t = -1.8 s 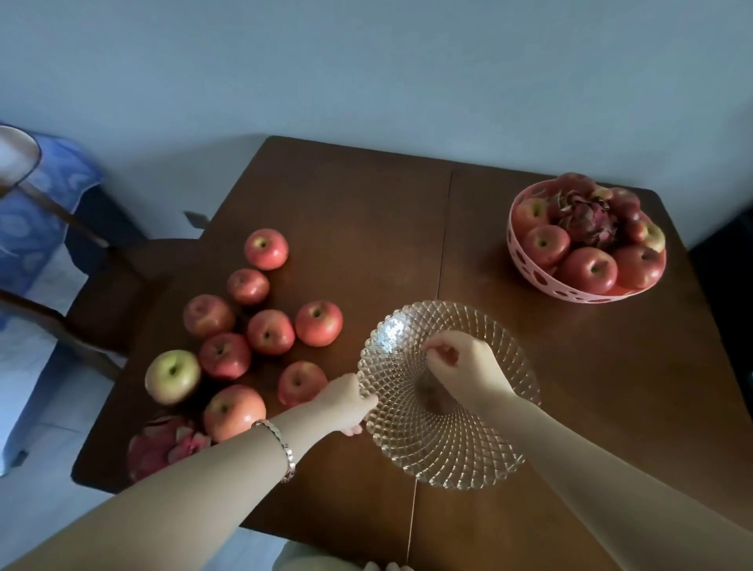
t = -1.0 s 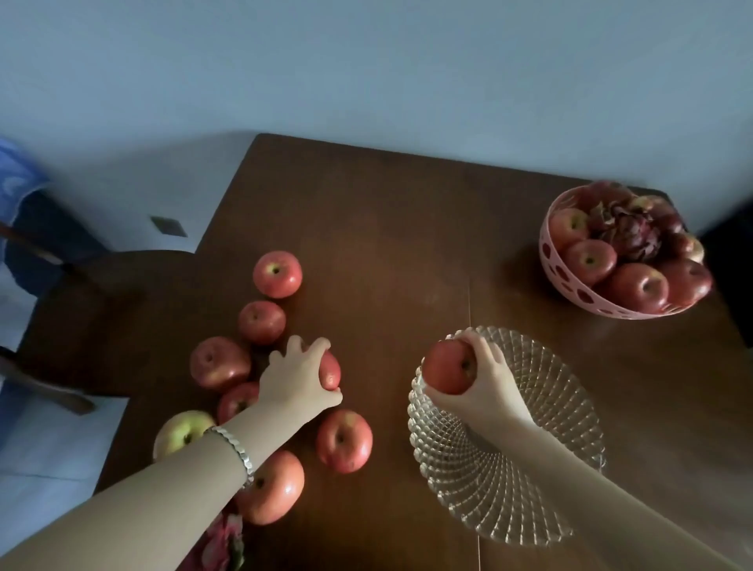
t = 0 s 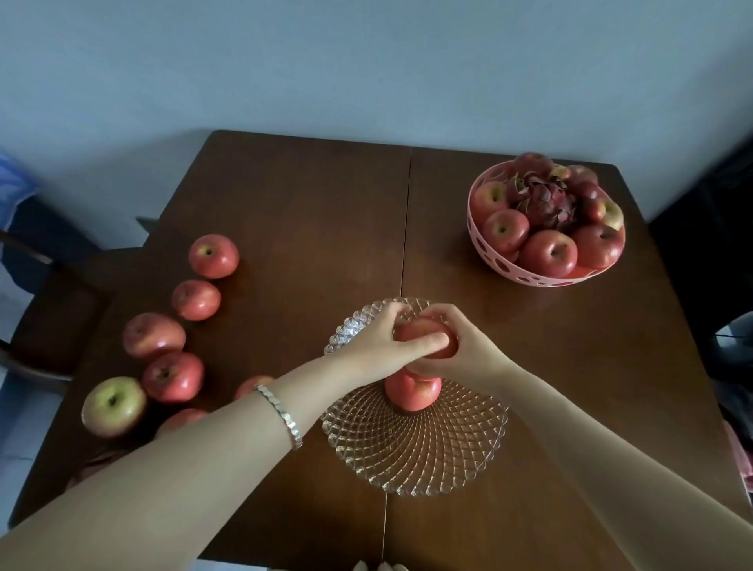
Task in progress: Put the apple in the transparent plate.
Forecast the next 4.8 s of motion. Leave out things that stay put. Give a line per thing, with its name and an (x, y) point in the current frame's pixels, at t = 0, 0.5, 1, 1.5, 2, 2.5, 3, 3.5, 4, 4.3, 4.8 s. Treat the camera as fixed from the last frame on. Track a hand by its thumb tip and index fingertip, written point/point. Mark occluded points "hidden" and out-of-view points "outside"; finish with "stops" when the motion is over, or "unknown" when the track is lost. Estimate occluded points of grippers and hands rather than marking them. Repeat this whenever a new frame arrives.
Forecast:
red apple: (425, 340) (427, 323) (424, 329) (426, 329) (426, 328) (428, 334) (428, 334) (428, 334) (429, 334) (428, 333) (423, 334)
red apple: (255, 392) (255, 392) (255, 392) (255, 392) (255, 392) (255, 392) (294, 355) (477, 374) (479, 370) (464, 373) (462, 370)
left hand: (443, 333)/(416, 307) (419, 374)/(406, 356) (421, 377)/(403, 362) (419, 374)/(402, 357) (423, 370)/(399, 360) (380, 359)/(348, 329) (326, 335)/(297, 332) (421, 336)/(409, 313) (437, 333)/(416, 316) (434, 335)/(416, 312) (424, 330)/(405, 323)
right hand: (407, 368)/(415, 316) (411, 344)/(422, 298) (416, 330)/(410, 299) (421, 319)/(414, 299) (419, 324)/(424, 300) (420, 308)/(431, 286) (387, 346)/(381, 317) (456, 378)/(477, 345) (462, 374)/(482, 338) (452, 368)/(468, 339) (449, 362)/(457, 340)

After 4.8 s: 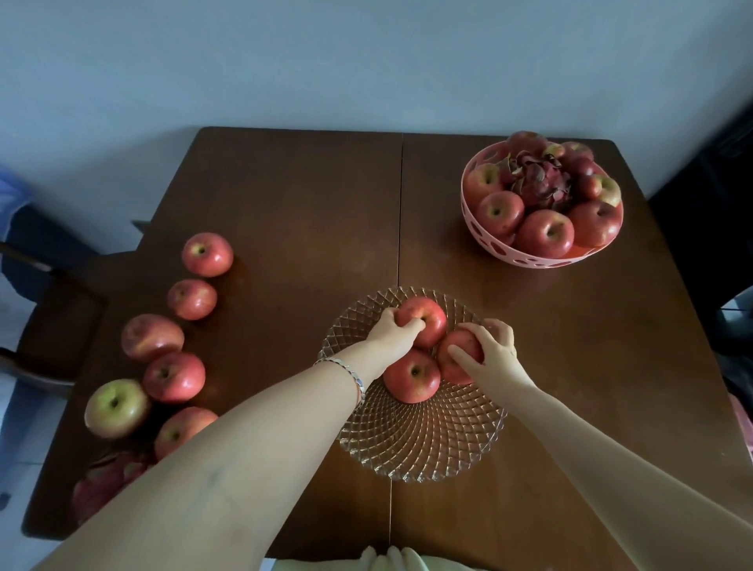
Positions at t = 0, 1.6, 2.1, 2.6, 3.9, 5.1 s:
large orange-red apple: (187, 434) (187, 434) (305, 419) (447, 401) (455, 406) (465, 408)
yellow-green apple: (116, 409) (116, 409) (116, 409) (116, 409) (116, 409) (129, 400)
left hand: (421, 318)/(403, 312) (303, 376)/(290, 339) unknown
right hand: (448, 349)/(455, 326) (368, 358)/(360, 337) (345, 404)/(337, 387) (425, 403)/(444, 367) (424, 425)/(476, 393) (156, 410)/(178, 349)

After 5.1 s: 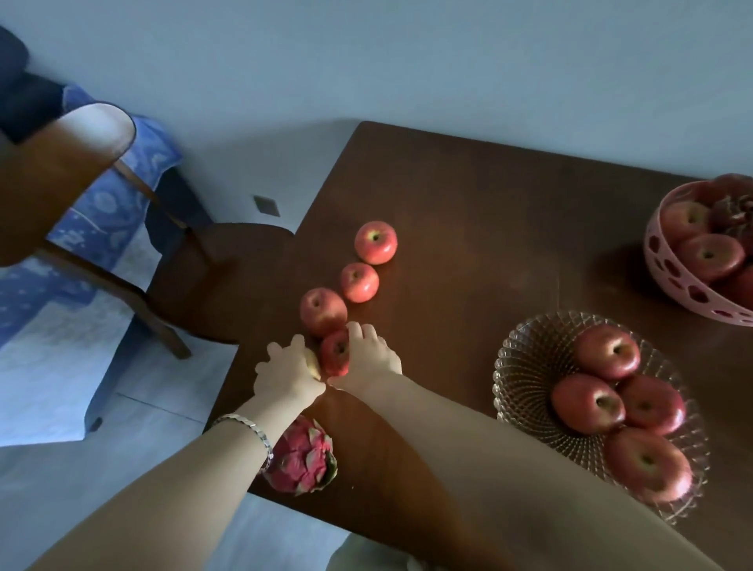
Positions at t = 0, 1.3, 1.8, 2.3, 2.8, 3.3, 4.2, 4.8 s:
deep red apple: (339, 352) (584, 467) (586, 463) (594, 468) (601, 474) stops
yellow-green apple: (304, 366) (546, 397) (555, 417) (558, 416) (579, 414) (546, 413) (549, 424) (543, 422)
left hand: (325, 384)/(301, 346) (560, 385)/(536, 358) (556, 447)/(565, 376) (573, 410)/(563, 382) (595, 409)/(575, 392) (528, 441)/(560, 388) (551, 453)/(559, 399) (369, 332)/(331, 280)
right hand: (329, 382)/(349, 327) (578, 514)/(568, 440) (571, 488)/(567, 410) (578, 501)/(571, 415) (575, 457)/(581, 372) (597, 436)/(596, 384) (602, 469)/(570, 394) (520, 362)/(494, 352)

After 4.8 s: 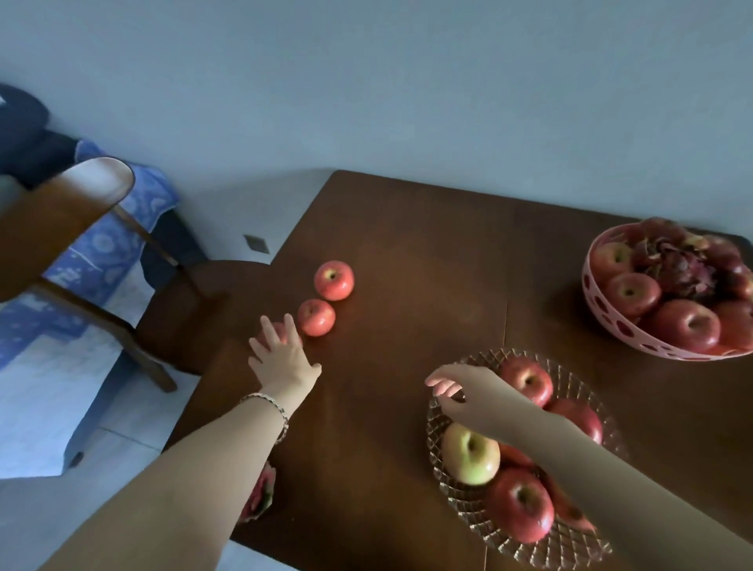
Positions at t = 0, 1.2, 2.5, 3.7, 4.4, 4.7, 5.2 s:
dull red apple: (274, 340) (486, 391) (479, 388) stops
small red apple: (315, 317) (315, 317) (318, 313) (467, 389) (520, 479) (520, 476) (514, 473)
red apple with yellow stem patch: (334, 280) (334, 280) (334, 280) (559, 391) (526, 408) (526, 414) (530, 415)
left hand: (319, 364)/(285, 315) (496, 421)/(496, 371) (328, 308)/(299, 284) (481, 417)/(457, 359) (535, 510)/(527, 445) (536, 515)/(515, 446) (521, 507)/(505, 439)
right hand: (441, 392)/(420, 383) (532, 428)/(513, 405) (377, 294)/(349, 264) (537, 430)/(546, 353) (541, 457)/(512, 368) (544, 456)/(504, 379) (553, 405)/(503, 370)

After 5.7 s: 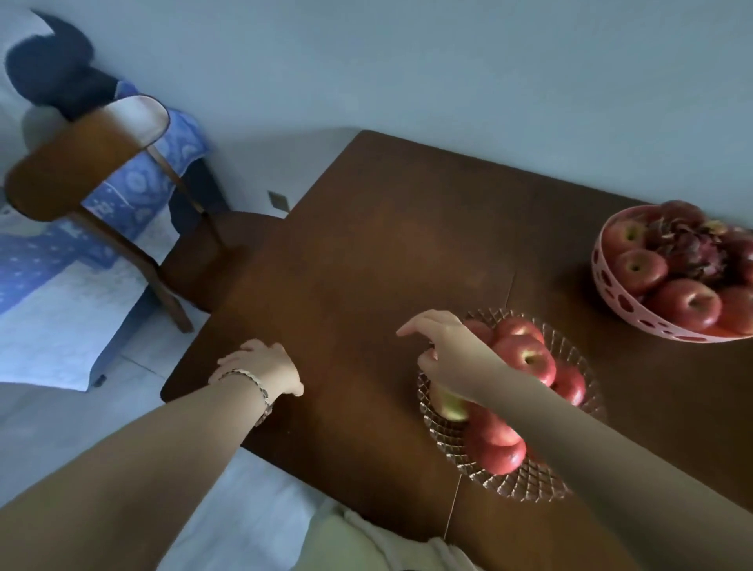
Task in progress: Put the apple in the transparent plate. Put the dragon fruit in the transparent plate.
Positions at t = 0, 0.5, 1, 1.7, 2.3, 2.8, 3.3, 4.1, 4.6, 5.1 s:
transparent glass plate: (511, 404) (511, 404) (511, 404) (511, 404) (511, 404) (511, 404) (505, 405) (508, 254) (508, 242) (516, 240)
red apple with yellow stem patch: (524, 361) (524, 361) (524, 361) (524, 361) (524, 361) (526, 349) (528, 173) stops
pink dragon fruit: (279, 381) (323, 371) (597, 330) (574, 418) (580, 417) (576, 401) (577, 167) stops
left hand: (303, 389)/(267, 348) (348, 366)/(334, 347) (610, 352)/(627, 286) (527, 403)/(532, 350) (526, 389)/(550, 350) (530, 366)/(543, 329) (518, 340)/(448, 318) (519, 186)/(478, 193) (513, 180)/(475, 189) (505, 175)/(474, 186)
right hand: (429, 348)/(394, 326) (431, 353)/(406, 331) (618, 295)/(599, 297) (590, 391)/(604, 402) (549, 418)/(586, 398) (551, 398)/(587, 378) (620, 383)/(596, 405) (579, 214)/(556, 234) (578, 186)/(553, 214) (576, 225)/(569, 239)

